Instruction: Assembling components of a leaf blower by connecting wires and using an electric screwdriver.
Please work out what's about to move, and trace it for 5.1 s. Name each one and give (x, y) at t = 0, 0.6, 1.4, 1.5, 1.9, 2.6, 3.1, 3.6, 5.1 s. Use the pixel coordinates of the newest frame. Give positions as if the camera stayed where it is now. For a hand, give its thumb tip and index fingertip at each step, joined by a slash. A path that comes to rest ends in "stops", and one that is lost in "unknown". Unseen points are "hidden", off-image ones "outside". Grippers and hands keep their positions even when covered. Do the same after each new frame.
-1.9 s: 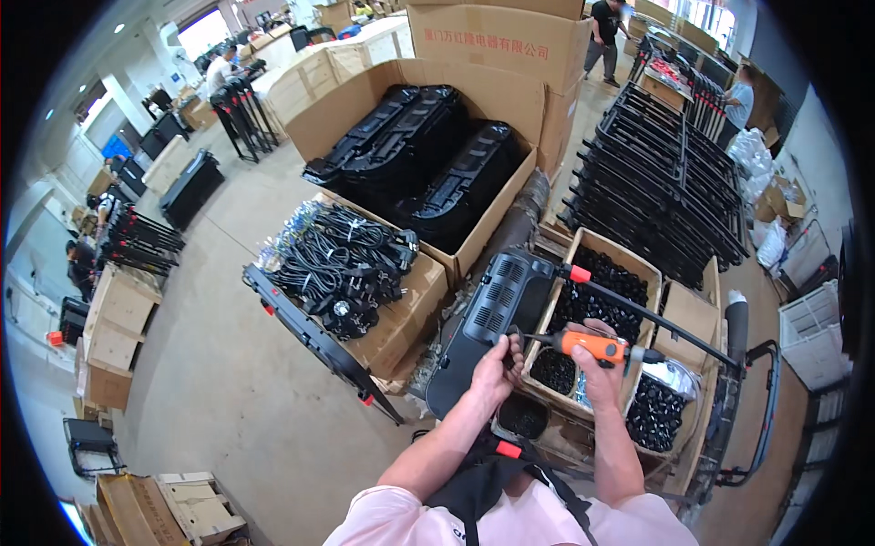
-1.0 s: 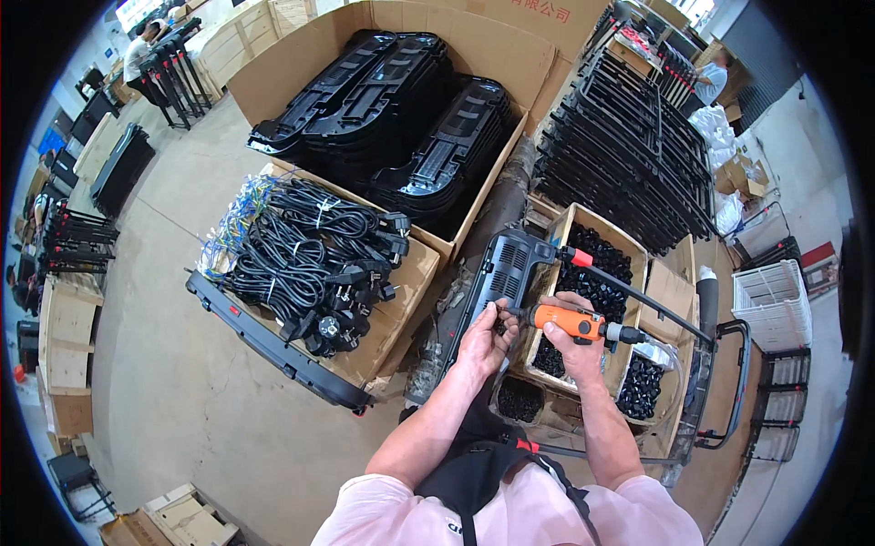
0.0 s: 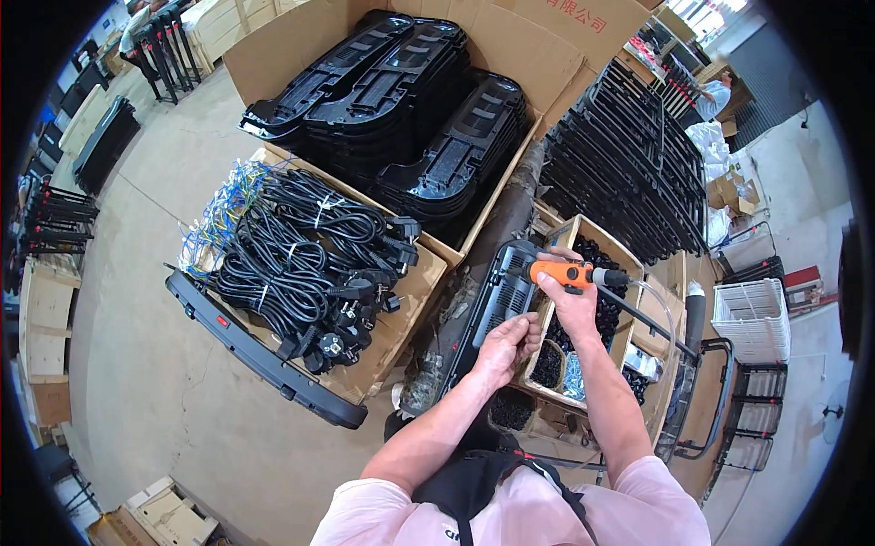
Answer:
orange power screwdriver: (563, 274) (555, 270) (544, 263) (542, 263) (539, 259) (575, 315) (574, 309) (553, 288) (564, 388)
handful of small black screws: hidden hidden hidden hidden (508, 350) (498, 330) (504, 332) hidden (486, 391)
left hand: (523, 320)/(534, 318) (522, 328)/(532, 325) (519, 332)/(529, 332) (518, 331)/(528, 331) (507, 325)/(517, 328) (487, 305)/(500, 304) (492, 307)/(507, 304) (519, 353)/(532, 353) (476, 367)/(490, 365)
right hand: (543, 278)/(554, 252) (533, 274)/(544, 247) (525, 272)/(530, 246) (523, 272)/(528, 247) (519, 271)/(524, 248) (551, 323)/(561, 288) (551, 318)/(560, 284) (530, 294)/(540, 266) (543, 401)/(549, 362)

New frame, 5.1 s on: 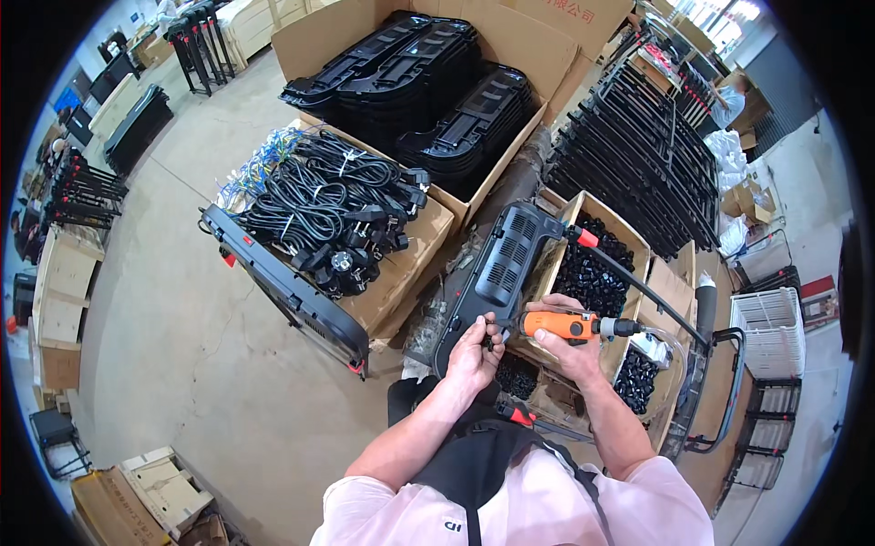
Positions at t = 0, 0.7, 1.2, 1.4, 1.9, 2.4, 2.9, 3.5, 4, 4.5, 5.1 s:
orange power screwdriver: (561, 325) (525, 312) (519, 310) (508, 310) (529, 315) (536, 341) (521, 343) (497, 344) (575, 382) (588, 497) (552, 416)
handful of small black screws: (487, 341) (484, 366) (475, 365) (471, 365) (462, 364) (465, 359) (466, 359) (469, 364) (476, 366) (548, 331) hidden
left hand: (478, 316)/(492, 316) (479, 342)/(493, 344) (470, 353)/(482, 354) (469, 349)/(483, 350) (457, 341)/(470, 341) (454, 336)/(467, 336) (457, 338)/(470, 330) (463, 344)/(474, 339) (474, 346)/(490, 343) (547, 306)/(559, 310) (534, 403)/(511, 401)
right hand: (539, 336)/(546, 300) (499, 324)/(505, 290) (489, 324)/(494, 291) (481, 324)/(480, 301) (498, 332)/(502, 296) (510, 356)/(515, 319) (494, 356)/(499, 321) (472, 353)/(470, 329) (550, 386)/(567, 354) (581, 495)/(588, 482) (564, 415)/(556, 412)

